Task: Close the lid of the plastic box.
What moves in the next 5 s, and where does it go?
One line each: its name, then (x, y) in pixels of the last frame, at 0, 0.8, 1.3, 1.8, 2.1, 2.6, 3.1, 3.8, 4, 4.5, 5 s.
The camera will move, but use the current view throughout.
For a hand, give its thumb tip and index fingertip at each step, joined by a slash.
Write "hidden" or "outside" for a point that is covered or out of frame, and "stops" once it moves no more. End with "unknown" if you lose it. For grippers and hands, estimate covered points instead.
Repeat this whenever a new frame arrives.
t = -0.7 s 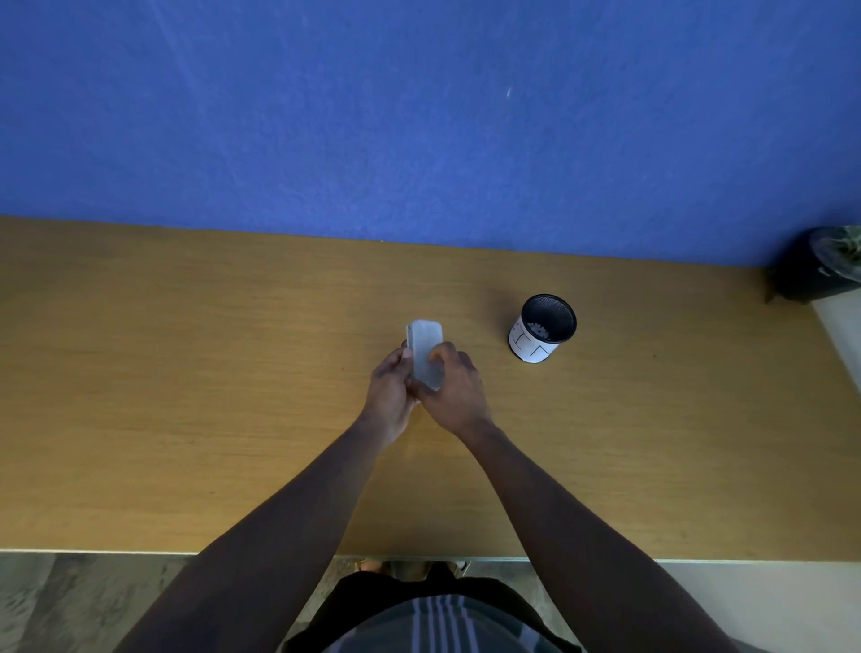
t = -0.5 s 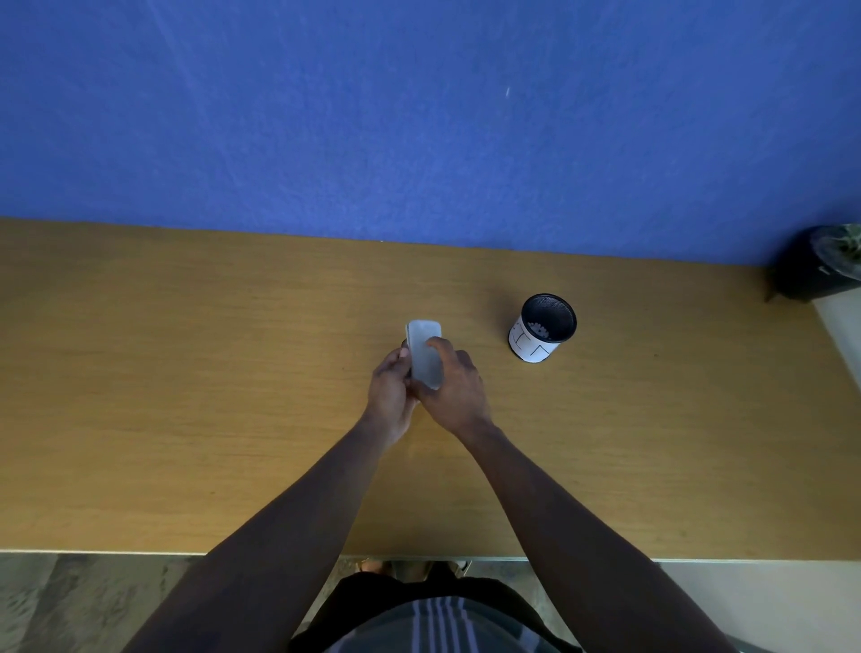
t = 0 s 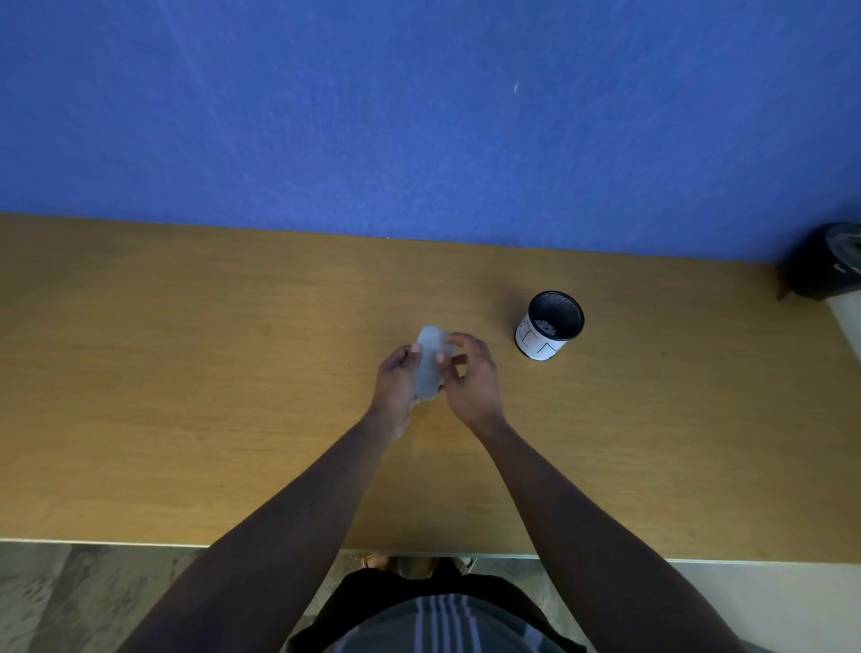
small translucent plastic box with hinged lid: (429, 362) (441, 374) (440, 361) (437, 365) (435, 367) (439, 374) (439, 376) (448, 370) (441, 369) (429, 370) (421, 374)
left hand: (420, 345)/(434, 353) (437, 353)/(442, 367) (413, 360)/(412, 353) (409, 349)/(410, 352) (406, 344)/(407, 351) (431, 358)/(424, 361) (429, 360)/(433, 360) (419, 376)/(412, 370) (411, 376)/(405, 370) (406, 356)/(404, 369) (404, 375)/(393, 355)
right hand: (439, 354)/(444, 337) (454, 342)/(452, 345) (466, 356)/(465, 351) (457, 375)/(465, 354) (455, 378)/(462, 356) (453, 363)/(458, 363) (459, 363)/(453, 363) (472, 362)/(464, 360) (461, 369)/(460, 360) (451, 390)/(450, 375) (449, 381)/(454, 376)

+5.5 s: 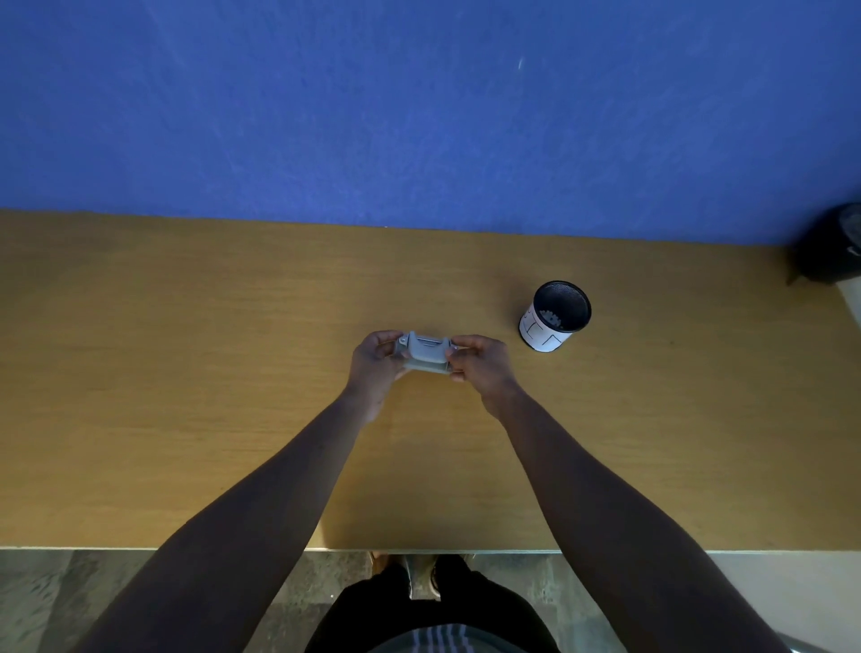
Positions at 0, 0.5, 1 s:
small translucent plastic box with hinged lid: (425, 353) (422, 334) (422, 334)
left hand: (408, 355)/(402, 339) (394, 330)/(401, 319) (392, 332)/(397, 328)
right hand: (446, 353)/(451, 343) (438, 333)/(444, 329) (441, 329)/(449, 327)

